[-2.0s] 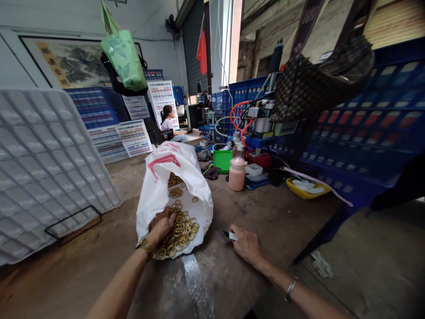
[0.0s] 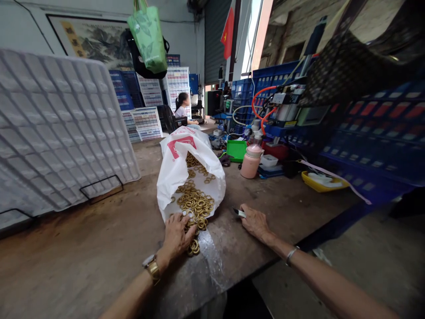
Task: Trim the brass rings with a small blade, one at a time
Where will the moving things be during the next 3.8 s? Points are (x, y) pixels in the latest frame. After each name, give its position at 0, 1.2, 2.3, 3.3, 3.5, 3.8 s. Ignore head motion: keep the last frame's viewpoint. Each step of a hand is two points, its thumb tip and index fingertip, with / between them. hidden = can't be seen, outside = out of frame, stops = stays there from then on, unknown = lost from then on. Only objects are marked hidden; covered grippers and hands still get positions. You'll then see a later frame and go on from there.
small blade with white handle: (240, 214) (240, 212) (240, 213) (218, 222) (214, 221) (214, 221)
pile of brass rings: (193, 217) (189, 236) (186, 234) stops
left hand: (194, 225)/(192, 217) (201, 217)/(200, 218) (166, 271)/(167, 274) (173, 269)/(173, 258) stops
right hand: (245, 217)/(241, 212) (245, 216)/(241, 212) (245, 216)/(242, 213) (218, 225)/(217, 217) (216, 225)/(215, 219) (218, 225)/(215, 220)

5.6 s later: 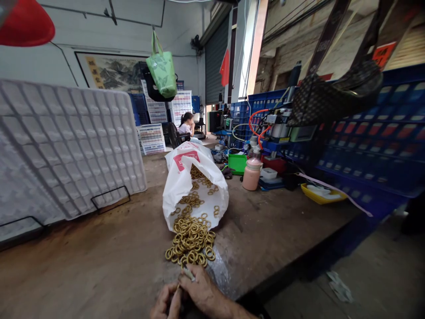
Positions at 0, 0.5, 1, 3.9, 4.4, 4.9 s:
small blade with white handle: (189, 274) (189, 273) (189, 275) (192, 277) (200, 265) (196, 274)
brass ring: hidden hidden hidden (181, 293) (187, 283) (182, 295)
right hand: (181, 279)/(186, 285) (183, 278)/(186, 283) (184, 280)/(185, 286) (183, 285)/(182, 288) (186, 274)/(189, 277) (182, 282)/(186, 288)

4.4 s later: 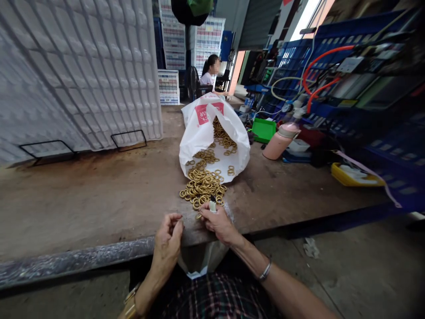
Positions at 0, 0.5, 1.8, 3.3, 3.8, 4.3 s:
small blade with white handle: (212, 206) (209, 211) (202, 221) (195, 225) (208, 208) (201, 204)
brass ring: (200, 215) (196, 222) (193, 221) (192, 220) (189, 231) (184, 241)
left hand: (185, 220)/(185, 217) (196, 223)/(198, 227) (193, 222)/(193, 227) (193, 224)/(193, 232) (188, 229)/(189, 235) (185, 222)/(184, 230)
right hand: (200, 209)/(202, 212) (196, 213)/(199, 218) (199, 220)/(197, 225) (200, 229)/(197, 225) (211, 213)/(205, 204) (209, 210)/(202, 199)

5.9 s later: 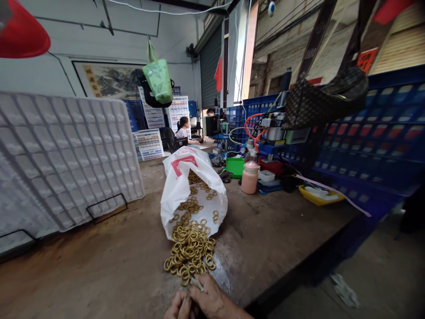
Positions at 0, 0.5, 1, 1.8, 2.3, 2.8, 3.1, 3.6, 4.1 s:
small blade with white handle: (197, 284) (198, 284) (195, 282) (190, 289) (188, 309) (187, 308) (197, 284) (192, 291) (193, 297)
brass ring: (187, 291) (188, 292) (186, 297) (177, 308) (178, 300) (177, 299) (178, 308) hidden hidden
right hand: (186, 285)/(192, 296) (184, 285)/(193, 297) (183, 280)/(189, 297) (176, 289)/(185, 308) (192, 311)/(183, 311) (195, 307)/(187, 302) (192, 286)/(192, 294) (178, 292)/(188, 310) (184, 296)/(189, 311)

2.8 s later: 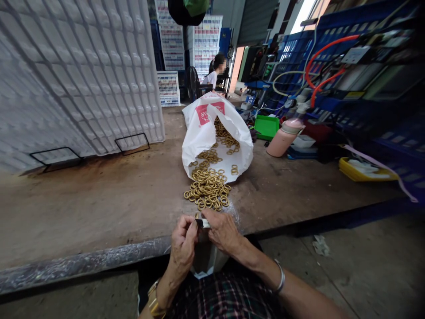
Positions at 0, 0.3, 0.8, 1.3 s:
small blade with white handle: (203, 223) (213, 211) (212, 214) (210, 218)
right hand: (209, 224)/(203, 220) (209, 211)/(208, 216) (200, 212)/(206, 224) (202, 215)/(205, 225)

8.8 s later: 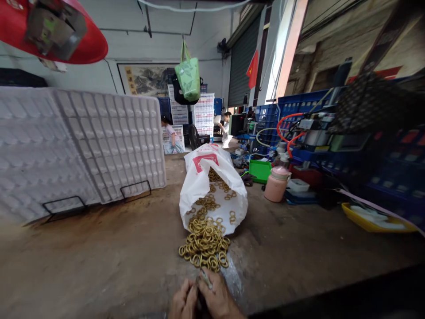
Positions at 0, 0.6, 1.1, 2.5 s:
small blade with white handle: (206, 278) (200, 287) (195, 302) (201, 288)
brass ring: (197, 280) (189, 295) (186, 293) hidden
left hand: (197, 281)/(198, 295) (188, 295)/(190, 310) (184, 296)/(186, 306) (183, 304)/outside
right hand: (198, 274)/(200, 286) (190, 285)/(196, 301) (198, 304)/(190, 303) (188, 286)/(191, 302)

